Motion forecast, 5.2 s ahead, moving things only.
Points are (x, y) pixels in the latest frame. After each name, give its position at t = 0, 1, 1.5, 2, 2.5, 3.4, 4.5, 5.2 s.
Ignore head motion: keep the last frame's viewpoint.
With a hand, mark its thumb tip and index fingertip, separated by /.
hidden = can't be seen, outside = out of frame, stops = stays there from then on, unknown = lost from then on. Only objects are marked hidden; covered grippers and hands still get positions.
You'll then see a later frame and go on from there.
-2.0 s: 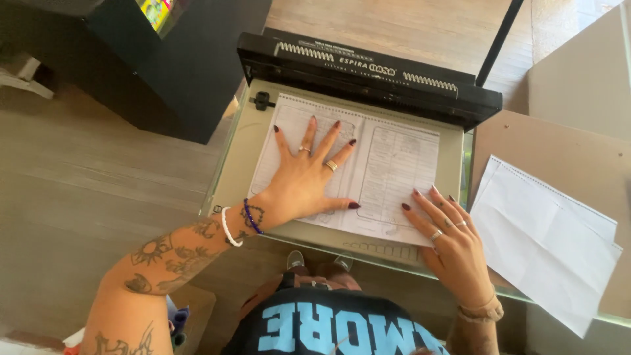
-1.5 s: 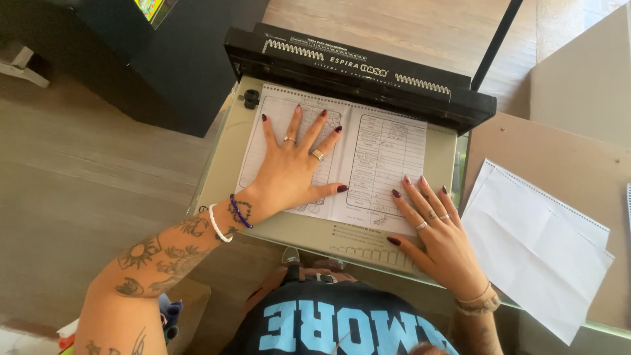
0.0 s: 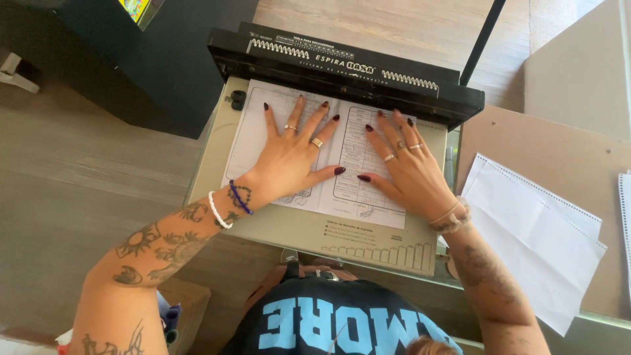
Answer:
left hand: (340, 170)/(336, 118) (320, 174)/(320, 119) (325, 179)/(319, 120) (323, 177)/(315, 117) (331, 173)/(318, 113) (330, 169)/(307, 109) (337, 166)/(326, 114) (336, 166)/(325, 111)
right hand: (360, 176)/(366, 129) (356, 178)/(359, 131) (358, 176)/(358, 130) (358, 185)/(360, 136) (365, 223)/(368, 168) (364, 185)/(376, 132) (368, 183)/(380, 132) (367, 179)/(382, 128)

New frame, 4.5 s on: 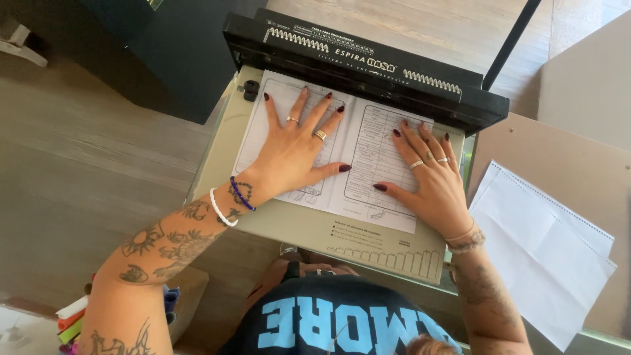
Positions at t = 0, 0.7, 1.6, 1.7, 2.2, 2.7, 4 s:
left hand: (347, 165)/(340, 111) (346, 165)/(339, 108) (342, 157)/(329, 103) (341, 157)/(329, 103) (344, 159)/(331, 103) (342, 169)/(330, 113) (340, 155)/(328, 101)
right hand: (377, 185)/(394, 133) (377, 181)/(396, 129) (380, 177)/(398, 130) (380, 177)/(398, 130) (381, 178)/(399, 129) (382, 189)/(398, 139) (378, 170)/(395, 124)

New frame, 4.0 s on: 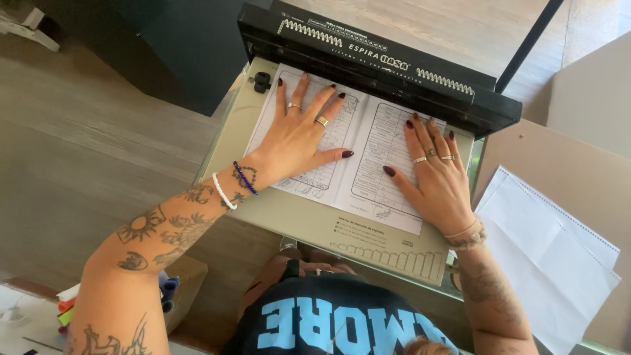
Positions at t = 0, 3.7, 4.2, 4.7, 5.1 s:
printed form sheet with punched edge: (348, 146) (340, 146) (340, 140) (341, 144) (341, 165)
black binding machine lever: (527, 43) hidden hidden (509, 43) (509, 43)
left hand: (350, 152)/(340, 98) (361, 182)/(366, 123) (360, 184)/(366, 125) (364, 186)/(366, 126) (364, 212)/(371, 151)

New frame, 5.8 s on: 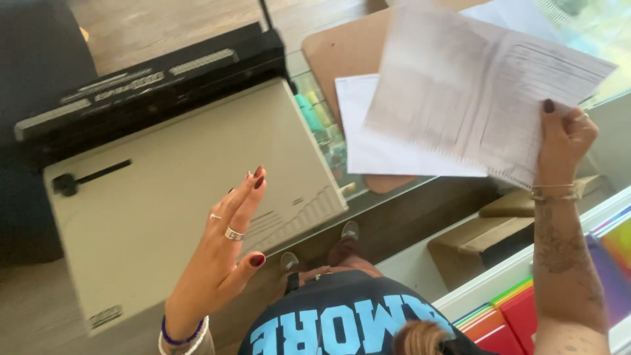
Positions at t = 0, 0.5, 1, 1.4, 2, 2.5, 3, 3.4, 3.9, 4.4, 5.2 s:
printed form sheet with punched edge: (483, 96) (542, 55) (530, 55) stops
creased white sheet with punched edge: (414, 138) (414, 138) (414, 138) (414, 138) (414, 138) (407, 127) (416, 118) (440, 122) (421, 92) (296, 173) (214, 171)
left hand: (261, 254)/(262, 183) (332, 190)/(314, 149) (328, 183)/(310, 145) (331, 184)/(312, 145) (335, 190)/(315, 150) (334, 195)/(316, 155) (406, 203)/(410, 155) (430, 174)/(441, 103) (394, 107)/(429, 101) (198, 190)/(215, 192) (160, 248)/(169, 212)
right hand: (545, 103)/(550, 119) (578, 88)/(598, 83) (559, 91)/(591, 85) (564, 95)/outside (472, 176)/(463, 139) (469, 173)/(454, 151) (478, 144)/(459, 147) (474, 141)/(456, 145) (423, 177)/(416, 178) (355, 243)/(330, 188) (310, 191)/(271, 187)

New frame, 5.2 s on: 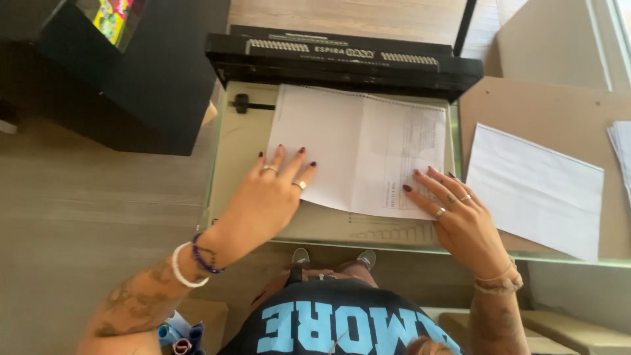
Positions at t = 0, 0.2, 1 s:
creased white sheet with punched edge: (357, 153) (356, 152) (340, 142)
left hand: (291, 194)/(312, 169) (289, 188)/(314, 166) (297, 184)/(319, 156)
right hand: (438, 213)/(407, 192) (436, 202)/(409, 188) (427, 187)/(408, 168)

